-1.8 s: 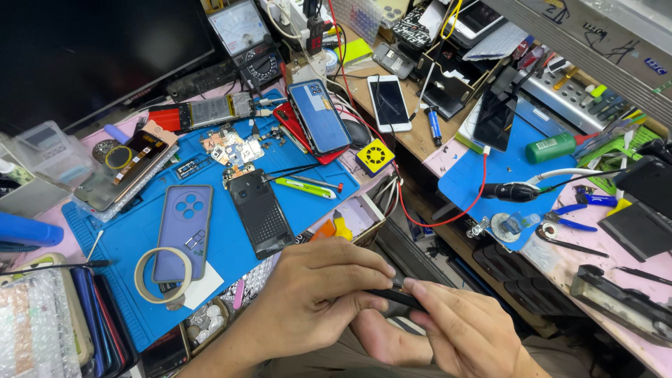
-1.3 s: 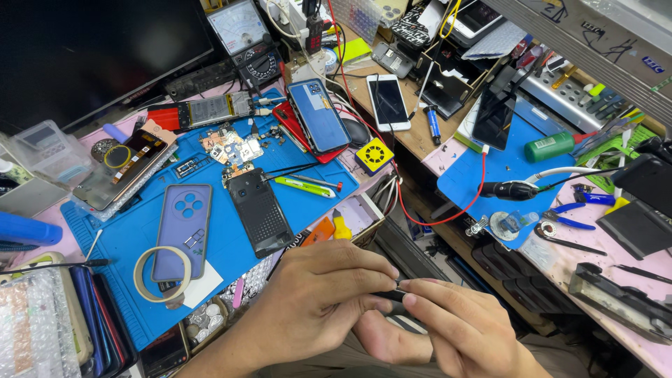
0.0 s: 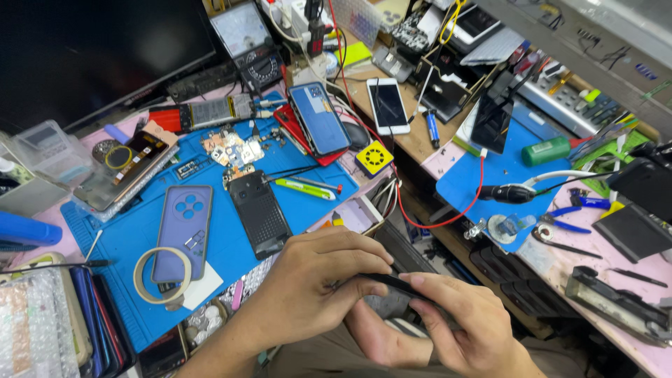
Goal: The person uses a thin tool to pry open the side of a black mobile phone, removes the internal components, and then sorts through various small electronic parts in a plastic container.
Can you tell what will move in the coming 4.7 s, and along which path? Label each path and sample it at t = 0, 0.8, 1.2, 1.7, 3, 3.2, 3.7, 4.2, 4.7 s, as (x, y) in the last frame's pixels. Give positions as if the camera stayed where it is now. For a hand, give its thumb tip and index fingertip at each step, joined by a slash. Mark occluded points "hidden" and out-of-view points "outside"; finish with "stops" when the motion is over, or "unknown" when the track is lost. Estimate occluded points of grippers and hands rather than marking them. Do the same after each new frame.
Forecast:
black mobile phone: (391, 282) (386, 271) (382, 268) (383, 268) (358, 225) (354, 230) (341, 230) (340, 231) (338, 238)
black phone housing frame: (393, 280) (388, 269) (384, 266) (385, 266) (361, 221) (357, 228) (345, 227) (349, 228) (350, 233)
left hand: (382, 289)/(380, 270) (379, 283)/(379, 263) (380, 280)/(379, 258) (380, 278)/(379, 256) (382, 251)/(300, 185) (368, 246)/(298, 183) (353, 236)/(292, 188) (358, 252)/(302, 189) (365, 273)/(311, 201)
right hand: (416, 303)/(419, 280) (413, 291)/(409, 271) (414, 289)/(409, 271) (412, 287)/(407, 268) (403, 277)/(404, 253) (401, 285)/(385, 250) (387, 270)/(374, 248) (373, 263)/(369, 236) (359, 256)/(350, 206)

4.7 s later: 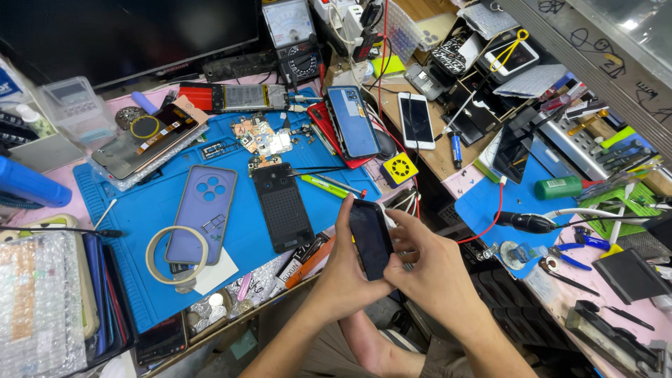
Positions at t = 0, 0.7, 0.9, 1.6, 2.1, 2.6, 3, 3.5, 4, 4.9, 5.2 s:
black mobile phone: (372, 239) (375, 259) (371, 257) (367, 254) (370, 255) (364, 255) (348, 247) (356, 265) (364, 278) (244, 292) (254, 278)
black phone housing frame: (384, 236) (389, 260) (384, 258) (378, 250) (383, 248) (384, 242) (367, 236) (366, 243) (376, 258) (267, 188) (251, 191)
left hand: (396, 279)/(347, 198) (391, 298)/(353, 209) (388, 293)/(350, 203) (386, 294)/(336, 195) (389, 301)/(336, 189) (382, 300)/(334, 190) (365, 292)/(317, 188) (367, 314)/(332, 200) (371, 331)/(345, 210) (264, 332)/(197, 235) (274, 313)/(203, 219)
right hand: (391, 261)/(389, 210) (387, 229)/(380, 216) (378, 223)/(373, 210) (400, 312)/(390, 247) (409, 308)/(399, 246) (402, 307)/(399, 246) (380, 300)/(378, 249) (389, 286)/(366, 253) (400, 303)/(373, 259) (283, 223)/(283, 192) (259, 221)/(250, 193)

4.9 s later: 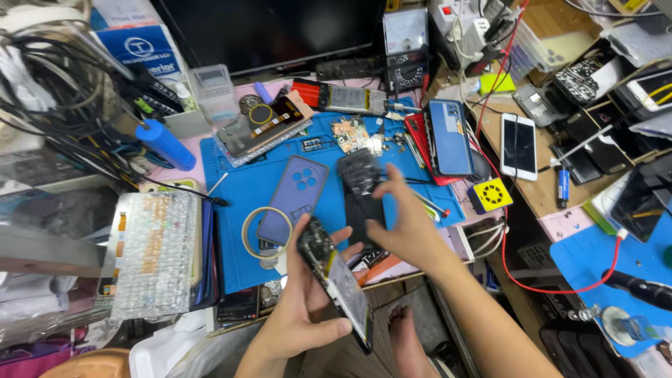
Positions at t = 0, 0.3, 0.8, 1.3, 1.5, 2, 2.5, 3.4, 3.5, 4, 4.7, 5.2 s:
black mobile phone: (336, 281) (348, 272) (470, 288) (508, 309) (517, 317) (519, 316) (522, 320) (521, 319) (521, 319) (520, 320) (518, 317) (511, 313)
black phone housing frame: (363, 189) (348, 188) (352, 196) stops
left hand: (349, 326)/(304, 218) (362, 311)/(312, 205) (490, 347)/(448, 209) (515, 371)/(504, 232) outside/(510, 236) outside/(512, 233) outside/(514, 235) outside/(513, 234) outside/(514, 235) outside/(513, 238) outside/(506, 238) (532, 377)/(497, 235)
right hand: (373, 226)/(381, 196) (351, 217)/(350, 191) (493, 318)/(490, 317) (525, 350)/(531, 351) (532, 357)/(538, 357) (531, 356)/(537, 358) (534, 356)/(545, 361) (538, 356)/(542, 357) (538, 356)/(544, 357) (536, 356)/(542, 359) (537, 356)/(543, 357) (537, 356)/(537, 355)

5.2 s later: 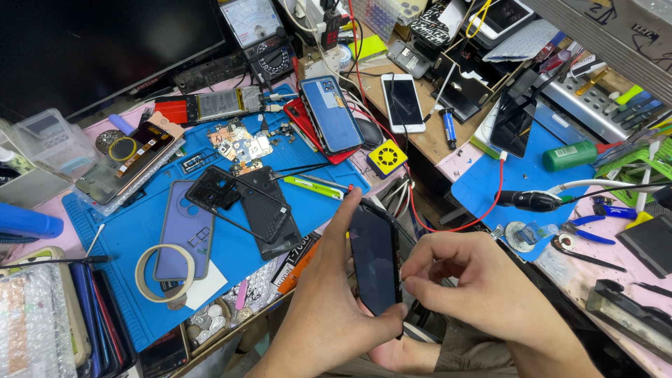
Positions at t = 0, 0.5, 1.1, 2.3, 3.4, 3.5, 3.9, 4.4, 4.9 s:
black mobile phone: (375, 262) (378, 255) (385, 257) (404, 259) (417, 282) (419, 284) (426, 284) (424, 285) (353, 260)
small thin white pry tool: (406, 297) (406, 285) (415, 298) hidden (433, 290) (433, 290) (434, 290) (427, 291) (510, 268)
left hand: (401, 313)/(350, 195) (397, 298)/(349, 192) (408, 299)/(353, 194) (428, 294)/(375, 203) (437, 333)/(392, 202) (437, 337)/(395, 200) (431, 338)/(407, 204) (422, 338)/(404, 206) (347, 185)/(412, 230)
right hand: (410, 290)/(412, 288) (411, 280)/(413, 271) (420, 290)/(421, 282) (437, 288)/(444, 275) (438, 291)/(439, 291) (440, 291)/(440, 292) (446, 291)/(445, 291) (440, 290)/(441, 292) (516, 282)/(520, 277)

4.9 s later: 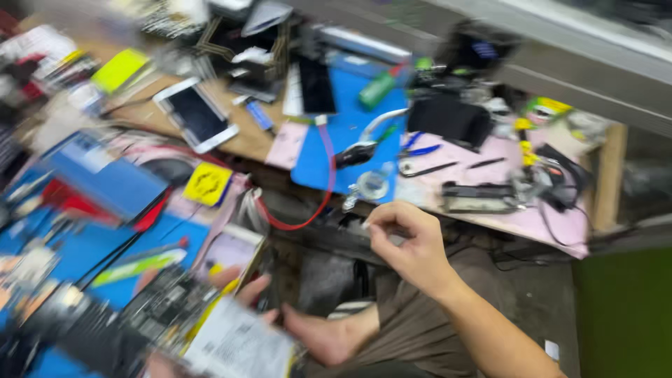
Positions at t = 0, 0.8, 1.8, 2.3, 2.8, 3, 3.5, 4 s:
black mobile phone: (210, 328) (239, 312) (141, 332) (45, 352) (62, 337) stops
small thin white pry tool: (366, 226) hidden hidden hidden (466, 185) stops
left hand: (155, 258)/(259, 253) (215, 287)/(284, 264) (159, 364)/(124, 342) unknown
right hand: (377, 234)/(378, 228) (466, 202)/(464, 195) (181, 369)/(165, 332) outside/(68, 353) (342, 257)/(336, 250) (412, 226)/(412, 210) (434, 224)/(427, 213) (438, 218)/(438, 210)

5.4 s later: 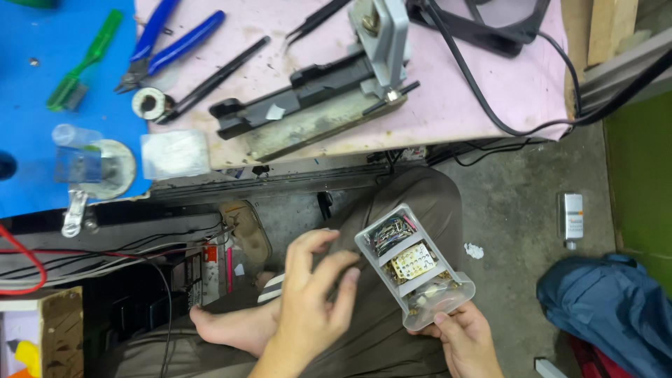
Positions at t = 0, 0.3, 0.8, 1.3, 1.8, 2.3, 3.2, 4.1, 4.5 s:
clear plastic parts container: (414, 268) (434, 278) (446, 273) (440, 265) (446, 269) (434, 272) (442, 270) stops
white strip of small components: (412, 261) (412, 261) (427, 274) (439, 295) (463, 270) (459, 270) (460, 270) (465, 268) (438, 271)
white strip of small components: hidden hidden hidden (424, 266) (423, 278) (422, 290) hidden hidden hidden
left hand: (352, 274)/(351, 257) (419, 285)/(419, 254) (429, 284)/(421, 265) (429, 303)/(428, 277) (419, 287)/(421, 277) (419, 304)/(412, 299) (426, 272)/(416, 272) (413, 273)/(412, 268) (419, 277)/(415, 265)
right hand: (440, 314)/(434, 294) (448, 317)/(443, 302) (476, 299)/(505, 283) (445, 299)/(450, 284) (472, 284)/(483, 268) (470, 284)/(480, 268) (471, 284)/(484, 266) (475, 282)/(488, 265) (456, 284)/(454, 272)

